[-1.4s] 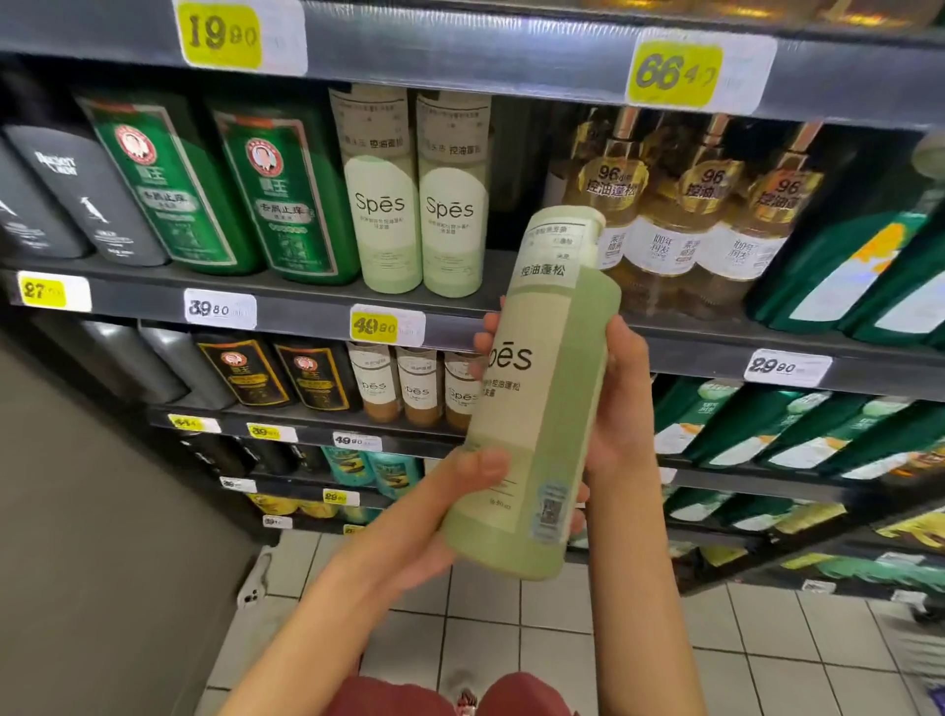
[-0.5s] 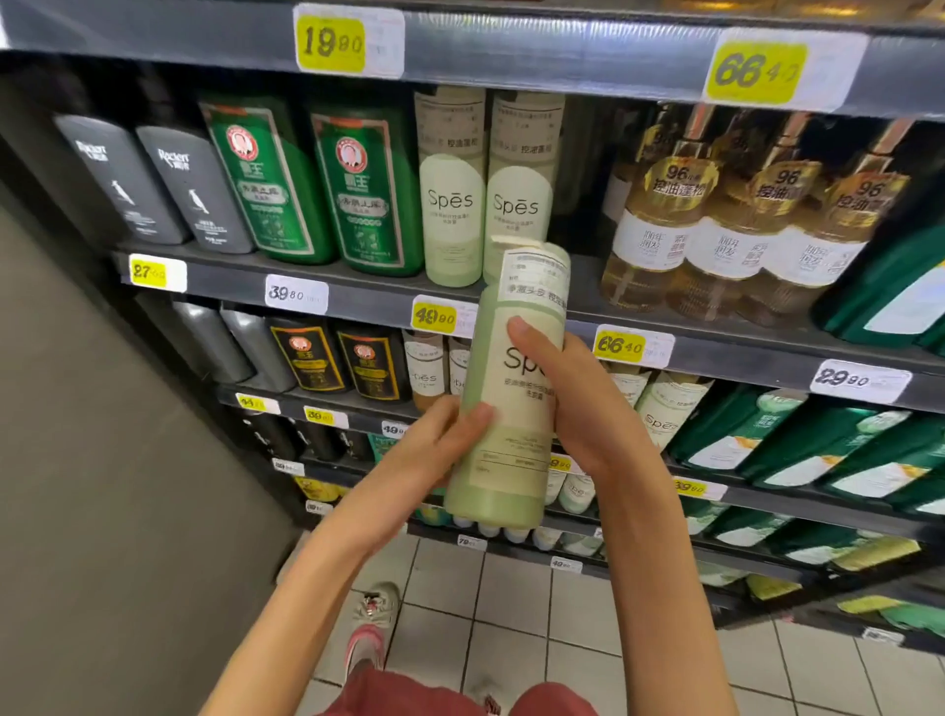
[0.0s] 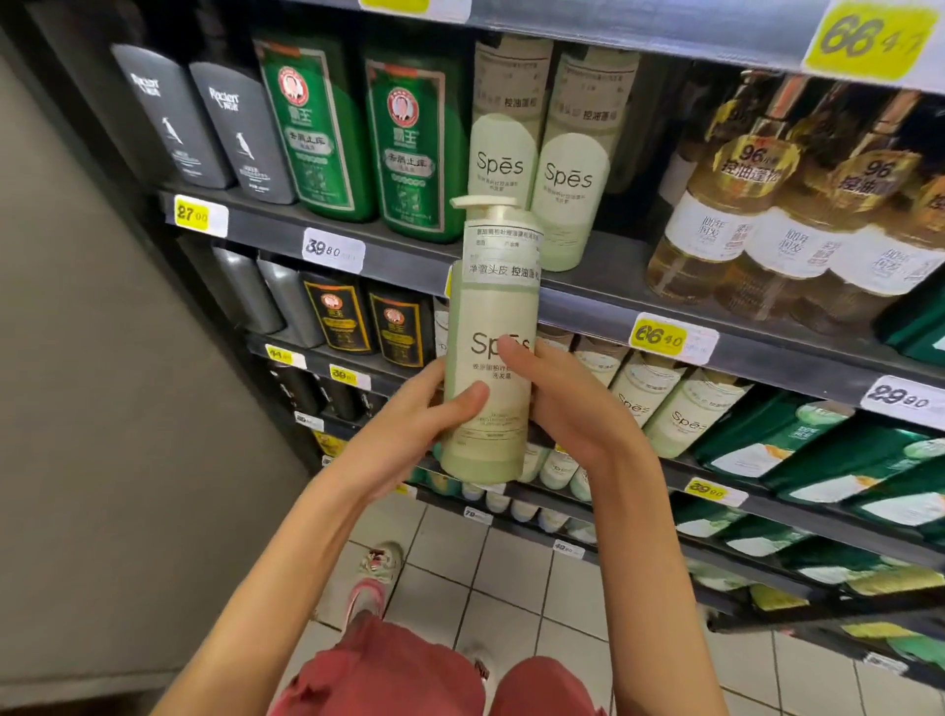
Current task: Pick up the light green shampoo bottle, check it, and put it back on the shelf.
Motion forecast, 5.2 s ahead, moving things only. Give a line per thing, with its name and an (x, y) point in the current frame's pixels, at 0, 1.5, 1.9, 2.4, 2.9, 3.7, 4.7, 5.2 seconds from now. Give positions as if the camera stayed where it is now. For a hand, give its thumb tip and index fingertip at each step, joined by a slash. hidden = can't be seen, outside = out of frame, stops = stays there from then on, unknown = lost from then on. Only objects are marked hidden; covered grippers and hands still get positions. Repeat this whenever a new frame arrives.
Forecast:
light green Spes shampoo bottle: (492, 347) (569, 313) (637, 250) (653, 202) (651, 193) (652, 192) (647, 180) (647, 180)
light green Spes shampoo bottle: (574, 165) (574, 165) (574, 165) (574, 165) (574, 165) (574, 165) (554, 176) (552, 170)
left hand: (493, 387)/(497, 356) (533, 327)/(551, 281) (527, 337)/(549, 311) (427, 361)/(444, 345) (429, 394)/(446, 379) (424, 393)/(442, 378) (399, 375)/(419, 360) (414, 379)/(433, 365)
right hand: (488, 344)/(472, 339) (514, 331)/(563, 312) (585, 264)/(650, 254) (591, 215)/(678, 208) (588, 247)/(673, 234) (589, 257)/(647, 257) (567, 111)/(580, 140) (509, 181)/(592, 105)

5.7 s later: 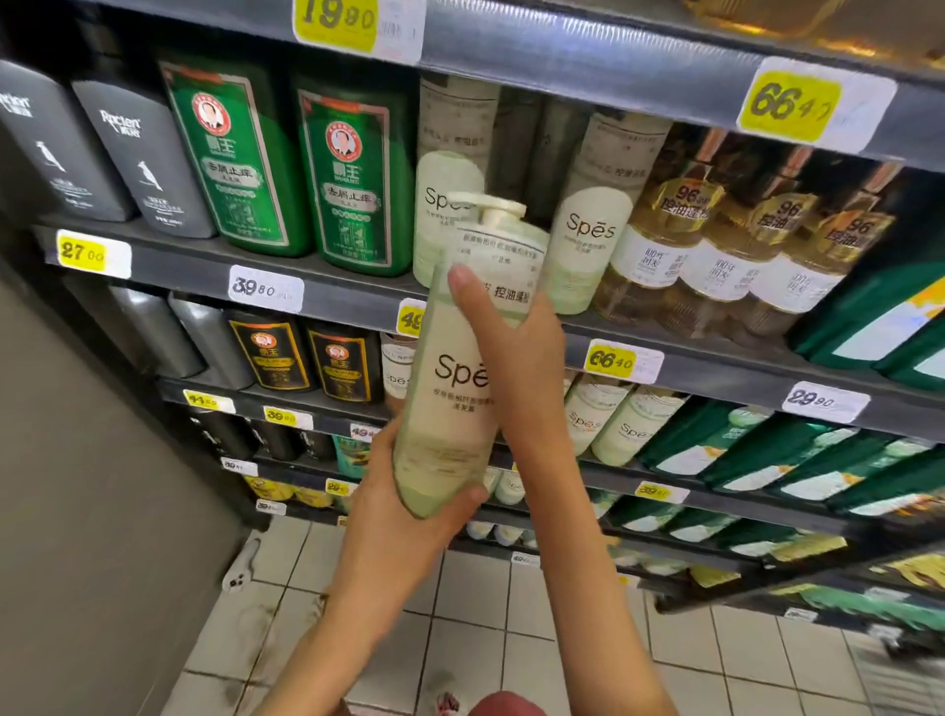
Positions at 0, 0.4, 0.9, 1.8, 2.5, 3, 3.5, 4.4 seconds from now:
light green Spes shampoo bottle: (464, 362) (442, 419) (435, 417) (413, 422) (422, 456) (429, 503) (432, 567) (511, 281)
left hand: (482, 498)/(433, 416) (474, 511)/(438, 469) (442, 507)/(439, 458) (426, 442)/(426, 432) (418, 524)/(411, 461) (434, 568)/(426, 487) (425, 534)/(455, 558) (449, 337)/(475, 312)
right hand: (447, 276)/(468, 275) (433, 339)/(435, 354) (435, 343)/(408, 351) (407, 381)/(389, 380) (411, 512)/(418, 452) (432, 567)/(424, 492) (435, 542)/(426, 559) (473, 321)/(517, 296)

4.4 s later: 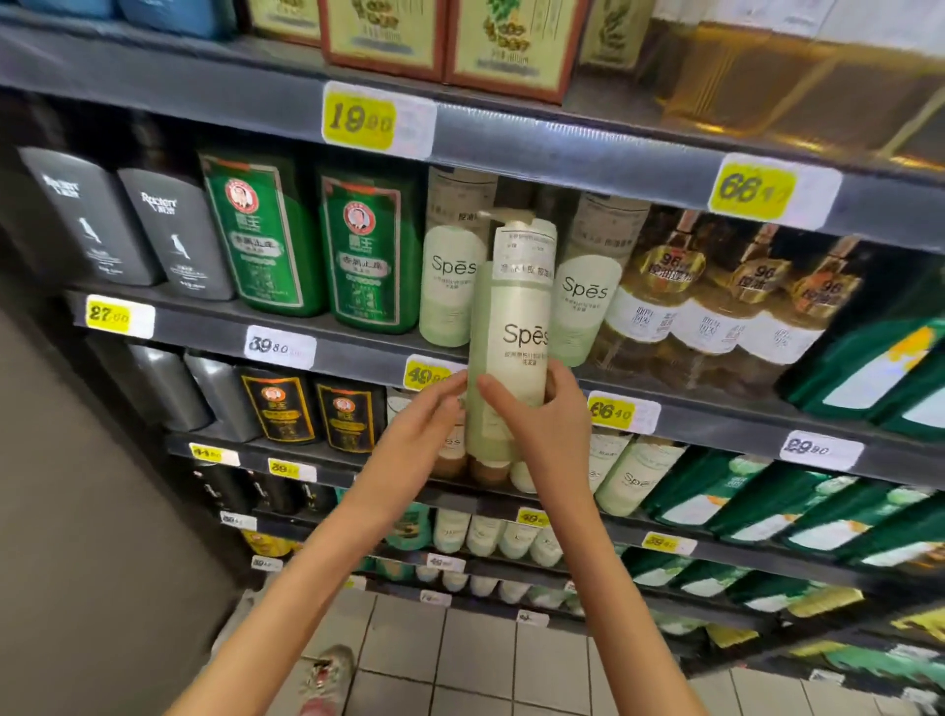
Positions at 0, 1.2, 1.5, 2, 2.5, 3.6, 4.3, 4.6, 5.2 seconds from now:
light green Spes shampoo bottle: (512, 340) (525, 272) stops
light green Spes shampoo bottle: (453, 258) (453, 258) (453, 258) (453, 258) (453, 258) (451, 262) (448, 258) (442, 279) (417, 481)
left hand: (456, 393)/(480, 370) (385, 469)/(407, 456) (386, 475)/(411, 462) (380, 485)/(404, 470) (381, 491)/(407, 479) (350, 488)/(379, 478) (357, 490)/(385, 481) (370, 488)/(397, 479) (442, 566)/(410, 534)
right hand: (478, 377)/(519, 353) (475, 306)/(552, 299) (480, 303)/(555, 301) (484, 335)/(539, 329) (491, 337)/(533, 333) (448, 198)/(475, 211) (417, 247)/(462, 209) (401, 300)/(464, 233) (392, 414)/(392, 426)

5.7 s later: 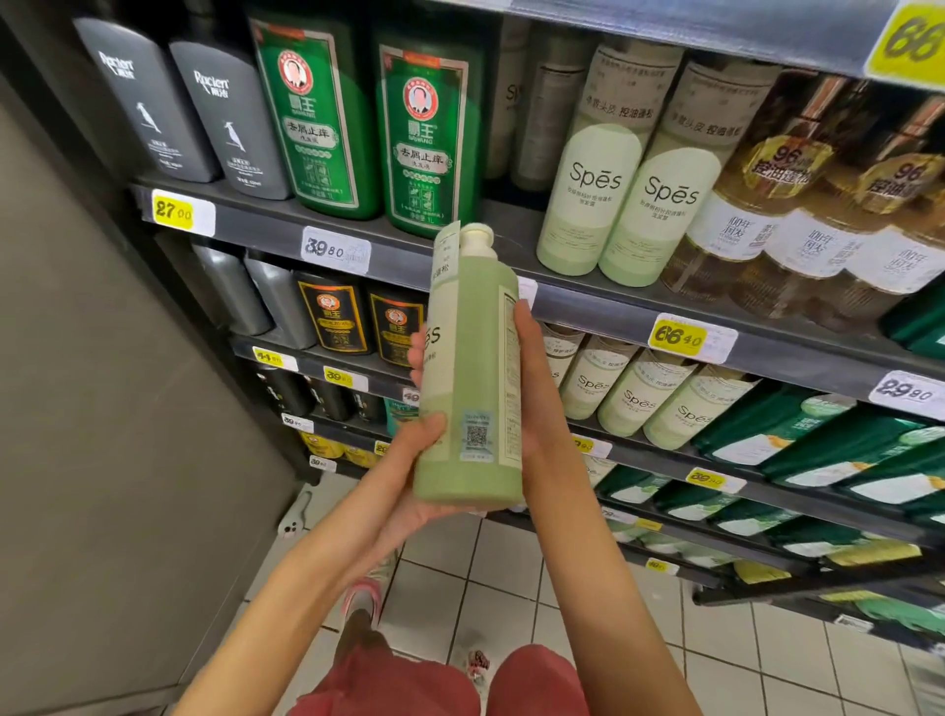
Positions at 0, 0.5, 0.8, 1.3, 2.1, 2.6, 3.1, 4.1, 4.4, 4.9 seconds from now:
light green Spes shampoo bottle: (470, 372) (462, 381) (466, 364) (453, 391) (454, 467) (449, 518) (479, 381) (499, 145) (504, 144) (512, 154)
left hand: (458, 413)/(494, 411) (442, 426)/(497, 426) (421, 403)/(484, 410) (461, 436)/(468, 411) (470, 532)/(458, 470) (441, 491)/(470, 507) (419, 391)/(464, 374) (421, 238)/(447, 228) (394, 236)/(421, 230) (377, 257)/(403, 257)
right hand: (495, 306)/(415, 325) (498, 296)/(434, 316) (498, 303)/(452, 302) (444, 396)/(431, 391) (452, 512)/(449, 456) (443, 474)/(442, 504) (429, 419)/(488, 380) (465, 180)/(550, 163) (473, 185)/(559, 175) (475, 239)/(542, 228)

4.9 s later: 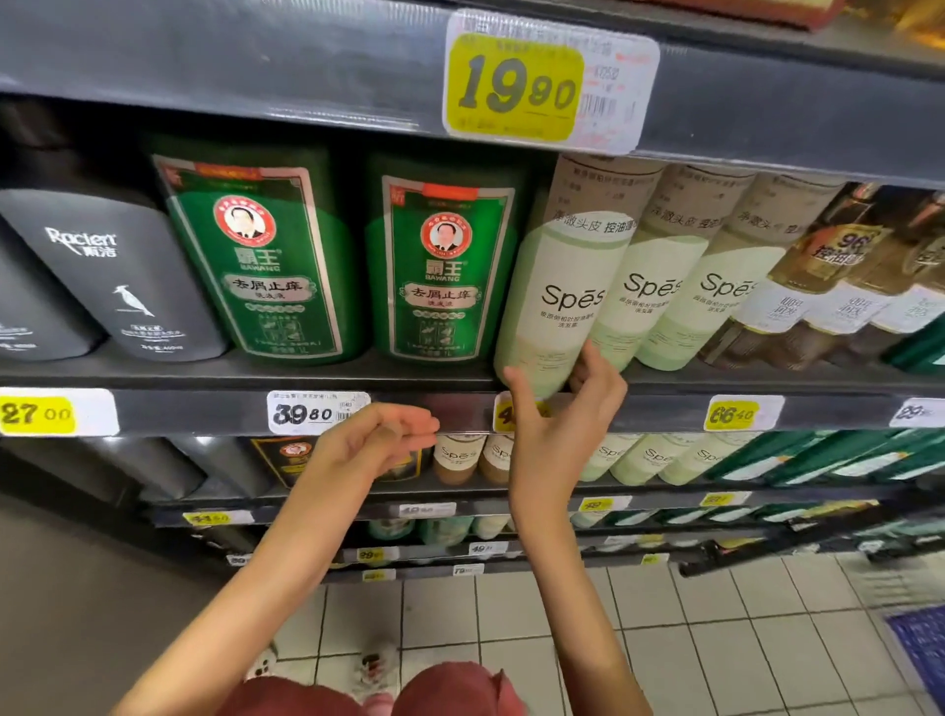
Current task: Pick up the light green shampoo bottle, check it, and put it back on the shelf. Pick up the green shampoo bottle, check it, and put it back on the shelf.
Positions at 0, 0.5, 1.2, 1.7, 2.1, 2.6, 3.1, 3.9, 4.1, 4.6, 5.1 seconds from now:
dark green Bawang shampoo bottle: (442, 269) (442, 269) (442, 269) (433, 269) (427, 276) (422, 283) (448, 261) (457, 283) (468, 334) (526, 524) (541, 578)
left hand: (397, 424)/(437, 419) (391, 428)/(427, 428) (338, 389)/(379, 380) (323, 388)/(361, 379) (326, 390)/(363, 380) (317, 385)/(354, 375) (306, 387)/(340, 375) (311, 408)/(339, 392) (329, 426)/(351, 382) (529, 630)/(513, 538) outside/(543, 613)
right hand: (507, 366)/(583, 338) (500, 343)/(569, 333) (457, 224)/(516, 196) (414, 190)/(464, 262) (367, 200)/(460, 246) (367, 175)/(442, 225) (375, 290)/(520, 236) (372, 317)/(497, 260) (393, 380)/(495, 315) (597, 497)/(531, 462) (548, 557)/(530, 487)

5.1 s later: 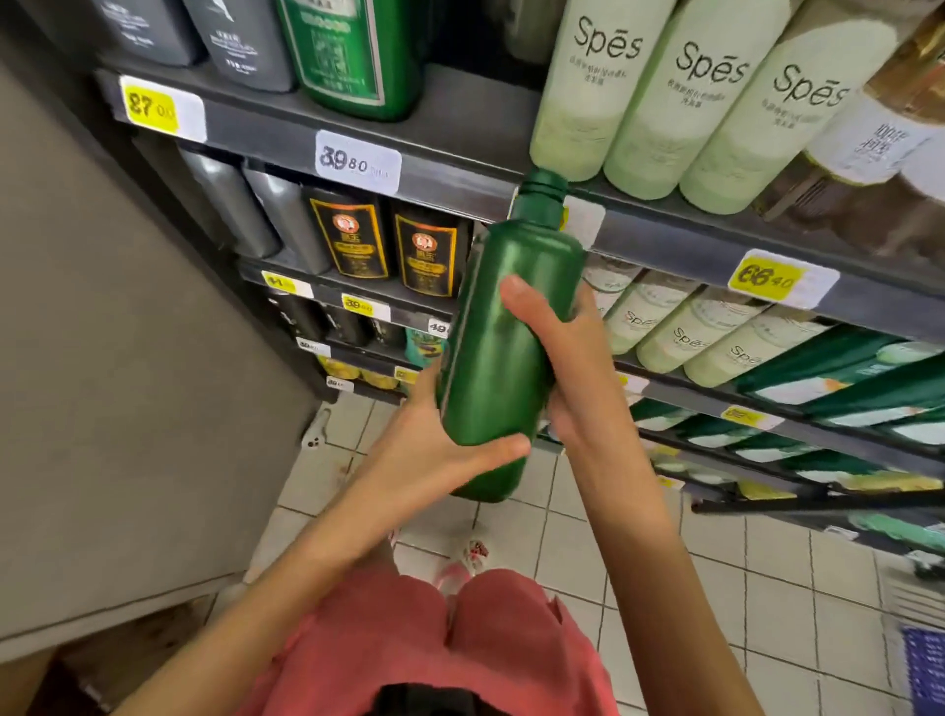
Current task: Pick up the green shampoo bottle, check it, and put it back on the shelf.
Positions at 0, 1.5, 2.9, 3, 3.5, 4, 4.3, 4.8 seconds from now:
dark green Bawang shampoo bottle: (505, 351) (478, 385) (451, 432) (445, 409) (466, 130) (466, 34) (470, 26) (483, 28)
left hand: (529, 446)/(491, 362) (478, 424)/(475, 380) (437, 439)/(460, 427) (441, 430)/(436, 393) (417, 168)/(423, 109) (409, 94)/(390, 9) (411, 80)/outside (428, 106)/(398, 33)
right hand: (495, 288)/(517, 266) (488, 321)/(476, 317) (462, 421)/(447, 403) (465, 423)/(458, 374) (441, 142)/(488, 88) (447, 62)/outside (457, 55)/outside (467, 71)/(567, 6)

